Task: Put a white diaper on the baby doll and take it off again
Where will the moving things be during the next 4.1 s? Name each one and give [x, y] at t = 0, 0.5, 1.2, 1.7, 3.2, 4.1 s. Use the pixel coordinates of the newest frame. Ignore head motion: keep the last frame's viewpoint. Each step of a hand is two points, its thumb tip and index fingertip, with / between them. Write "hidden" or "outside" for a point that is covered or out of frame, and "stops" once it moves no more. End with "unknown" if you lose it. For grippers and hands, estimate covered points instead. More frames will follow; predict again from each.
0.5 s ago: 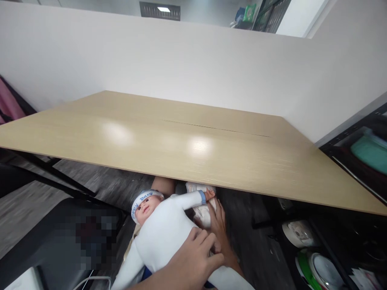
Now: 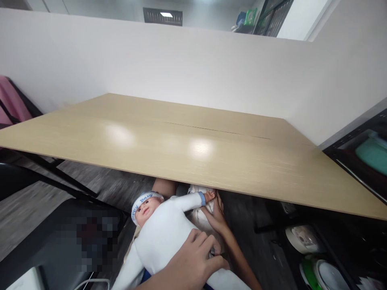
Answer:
baby doll in white outfit: [171, 239] [171, 240] [166, 242] [167, 254] [201, 142] [202, 134]
left hand: outside/[228, 263] [223, 273]/[226, 265] [204, 285]/[213, 274] unknown
right hand: [202, 203]/[210, 189] [223, 201]/[216, 199] [185, 210]/[182, 203] [186, 221]/[179, 205] [219, 137]/[224, 141] [219, 129]/[222, 129]

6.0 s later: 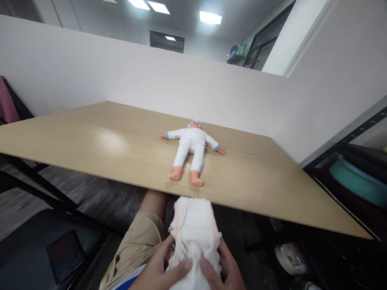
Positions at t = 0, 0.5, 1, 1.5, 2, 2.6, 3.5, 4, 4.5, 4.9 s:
baby doll in white outfit: [192, 143] [192, 143] [192, 143] [192, 143] [192, 143] [193, 141] [193, 132] [190, 131] [192, 134] [192, 138]
white diaper: [193, 242] [178, 220] [179, 219] [175, 226] [174, 205] [175, 202] [184, 183] [185, 174] [185, 165] [186, 156]
left hand: [190, 256]/[189, 238] [170, 222]/[171, 212] [175, 215]/[174, 215] [163, 230]/[164, 219] [169, 166]/[185, 160] [193, 172]/[198, 172] [202, 135]/[207, 130] [201, 134]/[207, 128] [202, 139]/[206, 133] [183, 153]/[190, 148]
right hand: [203, 251]/[203, 232] [180, 224]/[185, 211] [192, 218]/[200, 210] [170, 200]/[174, 180] [172, 199]/[174, 181] [176, 201]/[176, 182] [184, 162]/[183, 154] unknown

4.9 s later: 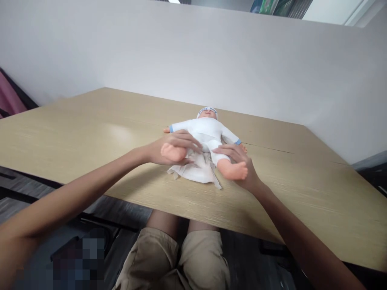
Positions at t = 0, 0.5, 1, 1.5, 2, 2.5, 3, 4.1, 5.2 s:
white diaper: [197, 167] [197, 167] [197, 167] [198, 163] [207, 139] [206, 143] [208, 146] [207, 153] [207, 149]
left hand: [193, 163]/[202, 155] [167, 169]/[186, 168] [163, 168]/[185, 170] [187, 174]/[187, 164] [197, 125]/[196, 128] [201, 125]/[201, 131] [200, 129]/[194, 136] [227, 147]/[225, 142] [224, 150]/[228, 130]
right hand: [222, 159]/[213, 151] [227, 174]/[210, 170] [208, 183]/[207, 169] [217, 167]/[212, 167] [222, 131]/[221, 138] [218, 131]/[216, 135] [234, 139]/[237, 136] [229, 154]/[236, 157] [221, 148]/[217, 137]

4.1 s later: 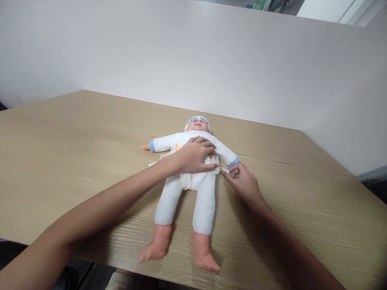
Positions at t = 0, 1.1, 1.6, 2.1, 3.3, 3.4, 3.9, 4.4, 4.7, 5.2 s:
left hand: [219, 165]/[217, 157] [215, 169]/[220, 143] [175, 148]/[178, 146] [167, 159]/[157, 159] [178, 141]/[177, 143] [181, 145]/[179, 144] [176, 145]/[174, 143] [183, 185]/[178, 180] [188, 181]/[175, 182] [185, 180]/[180, 180]
right hand: [223, 170]/[231, 172] [212, 167]/[206, 153] [211, 166]/[206, 151] [173, 154]/[176, 150] [183, 145]/[176, 136] [184, 145]/[177, 137] [198, 141]/[185, 133] [199, 188]/[199, 191] [196, 184]/[196, 185] [194, 189]/[193, 183]

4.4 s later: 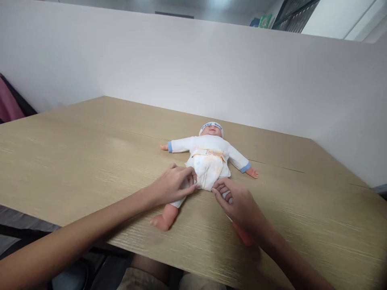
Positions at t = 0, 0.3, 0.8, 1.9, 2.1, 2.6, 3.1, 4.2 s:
left hand: [200, 186]/[194, 181] [204, 183]/[191, 183] [201, 181]/[197, 181] [195, 177]/[187, 169] [198, 180]/[193, 177] [196, 171]/[194, 173] [194, 171]/[194, 172] [188, 147]/[184, 140]
right hand: [215, 190]/[215, 193] [211, 186]/[212, 188] [209, 191]/[208, 185] [212, 185]/[214, 187] [210, 185]/[213, 190] [213, 181]/[220, 190] [215, 184]/[220, 187] [230, 157]/[233, 154]

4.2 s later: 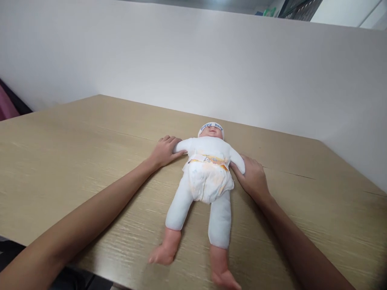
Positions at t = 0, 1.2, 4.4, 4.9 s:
baby doll in white outfit: [209, 168] outside outside outside
white diaper: [209, 180] hidden hidden outside
left hand: [186, 150]/[182, 143] outside unknown
right hand: [232, 162]/[235, 158] outside unknown

